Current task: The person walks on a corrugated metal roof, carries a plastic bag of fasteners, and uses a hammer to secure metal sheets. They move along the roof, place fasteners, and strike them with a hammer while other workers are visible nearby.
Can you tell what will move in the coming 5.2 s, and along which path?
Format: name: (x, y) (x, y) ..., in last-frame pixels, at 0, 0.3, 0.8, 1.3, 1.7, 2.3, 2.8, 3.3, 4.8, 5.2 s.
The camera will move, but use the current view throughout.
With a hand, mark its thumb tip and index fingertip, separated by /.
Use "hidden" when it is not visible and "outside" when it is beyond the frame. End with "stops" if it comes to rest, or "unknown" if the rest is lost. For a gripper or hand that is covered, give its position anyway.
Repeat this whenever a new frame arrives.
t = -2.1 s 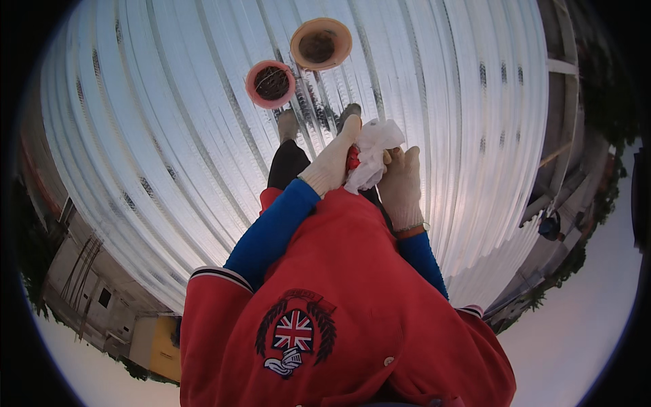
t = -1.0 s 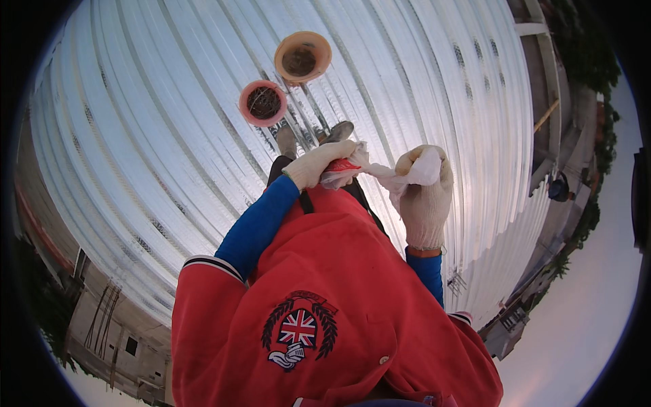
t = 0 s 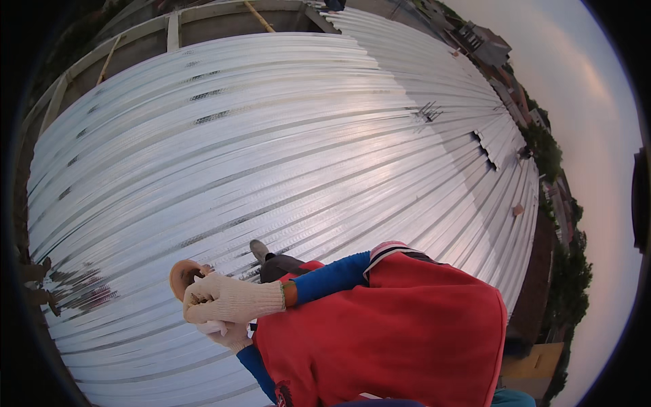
white plastic bag of nails: (214, 326) (196, 293) (197, 294) (228, 278) (214, 276) (225, 331) (213, 325) (203, 350) (212, 330) (224, 322)
left hand: (219, 314)/(203, 306) (180, 300)/(193, 278) (196, 283)/(209, 264) (195, 282)/(214, 256) (204, 270)/(221, 256) (207, 337)/(214, 327) (205, 338)/(215, 305) (207, 346)/(208, 331) (207, 331)/(207, 327) (215, 330)/(212, 330)
right hand: (194, 318)/(198, 321) (200, 276)/(205, 282) (194, 271)/(200, 285) (196, 252)/(195, 259) (176, 257)/(179, 263) (217, 320)/(208, 324) (210, 337)/(191, 339) (179, 323)/(166, 322) (200, 316)/(194, 311) (203, 304)/(196, 297)

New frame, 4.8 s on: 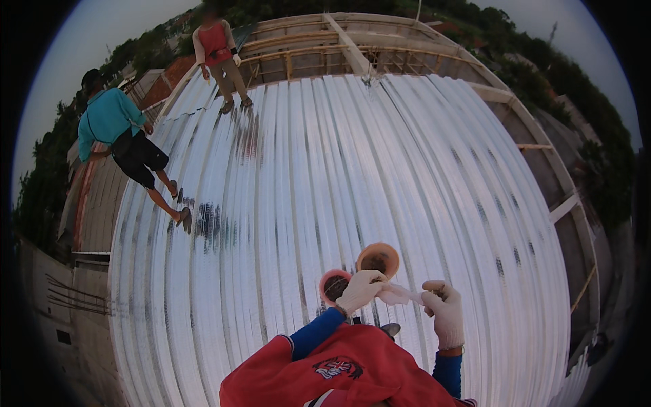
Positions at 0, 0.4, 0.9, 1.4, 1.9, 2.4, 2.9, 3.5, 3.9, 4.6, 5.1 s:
white plastic bag of nails: (395, 294) (398, 306) (415, 311) (439, 340) (457, 369) (489, 406) outside outside hidden hidden hidden
left hand: (385, 285)/(385, 285) (383, 292)/(380, 288) (405, 300)/(408, 296) (424, 334)/(425, 327) (445, 356)/(447, 349) (485, 393)/(480, 388) outside outside unknown
right hand: (427, 294)/(427, 288) (434, 299)/(434, 292) (439, 321)/(438, 324) (478, 343)/(466, 348) (493, 381)/(483, 379) outside outside unknown

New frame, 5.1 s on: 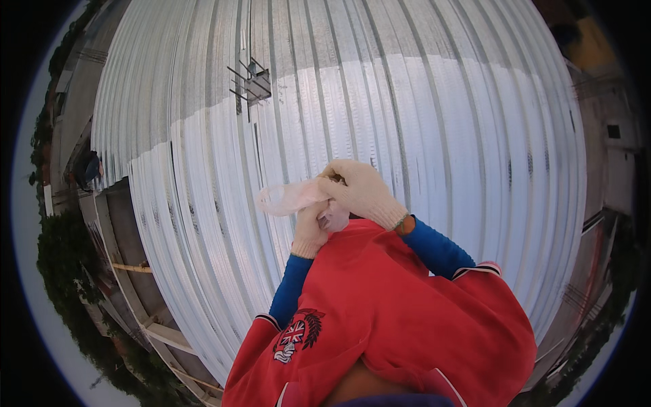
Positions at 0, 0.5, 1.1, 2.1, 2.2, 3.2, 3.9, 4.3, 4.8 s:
white plastic bag of nails: (310, 199) (284, 76) (258, 5) outside outside outside outside outside outside
left hand: (323, 194)/(328, 184) (276, 80)/(289, 76) (241, 4)/(253, 3) outside outside outside outside stops
right hand: (323, 181)/(328, 168) (301, 52)/(299, 59) outside/(275, 2) outside outside outside outside stops

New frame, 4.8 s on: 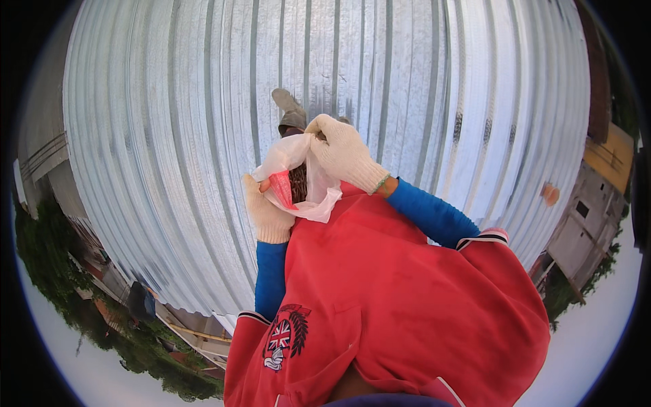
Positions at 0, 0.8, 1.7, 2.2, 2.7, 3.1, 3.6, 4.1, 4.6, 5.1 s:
white plastic bag of nails: (297, 181) (263, 113) (322, 92) (320, 88) (316, 92) (316, 94) (311, 94) (313, 94) (311, 92) (290, 95)
left hand: (241, 176)/(273, 158) (238, 98)/(251, 98) (321, 92)/(323, 93) (326, 83)/(327, 92) (322, 84)/(326, 95) (317, 86)/(322, 99) (314, 85)/(319, 99) (314, 81)/(321, 97) (317, 84)/(319, 95) (278, 88)/(290, 84)
right hand: (312, 137)/(312, 134) (315, 83)/(315, 89) (347, 82)/(352, 83) (336, 80)/(339, 80) (331, 79)/(335, 77) (327, 89)/(332, 89) (323, 78)/(328, 79) (324, 58)/(329, 58) (319, 70)/(323, 67) (345, 77)/(350, 76)

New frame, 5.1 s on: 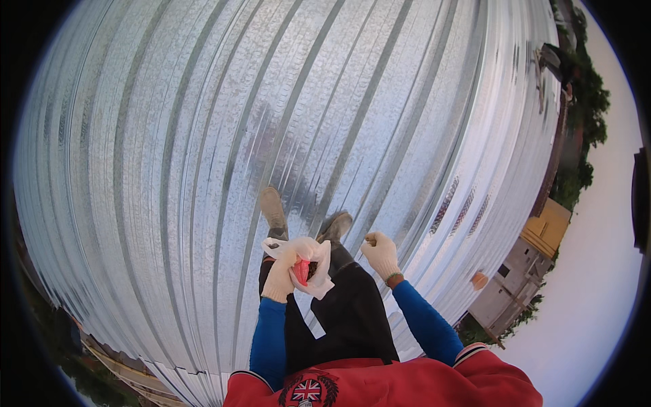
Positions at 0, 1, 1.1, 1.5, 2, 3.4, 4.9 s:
white plastic bag of nails: (305, 266) (131, 76) (127, 37) hidden hidden hidden hidden
left hand: (289, 250)/(304, 244) (49, 112)/(102, 63) unknown
right hand: (367, 244)/(368, 237) outside/(428, 0) outside outside outside unknown

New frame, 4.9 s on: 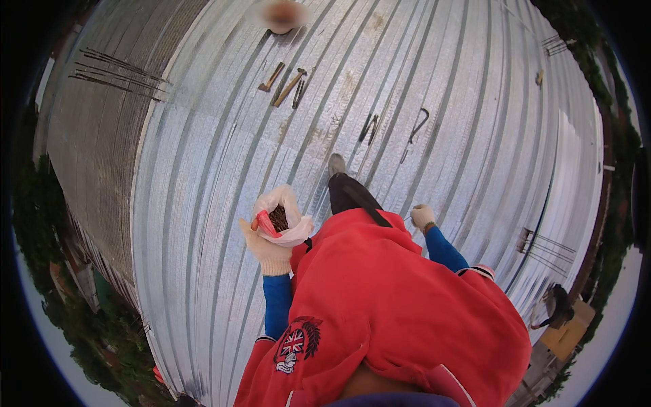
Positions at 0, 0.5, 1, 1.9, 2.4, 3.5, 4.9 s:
white plastic bag of nails: (280, 217) (247, 110) (226, 44) outside (302, 5) (302, 13) (298, 3)
small bunch of loose nails: (408, 217) hidden hidden outside (338, 5) hidden outside
left hand: (237, 227)/(261, 210) (206, 116)/(232, 106) (196, 42)/(219, 39) outside (290, 6)/(295, 10) (296, 11)/(299, 18) (284, 3)/(292, 7)
right hand: (413, 215)/(410, 213) (381, 76)/(380, 76) (389, 94)/(387, 96) outside (339, 0)/(341, 5) (283, 29)/(280, 30) outside

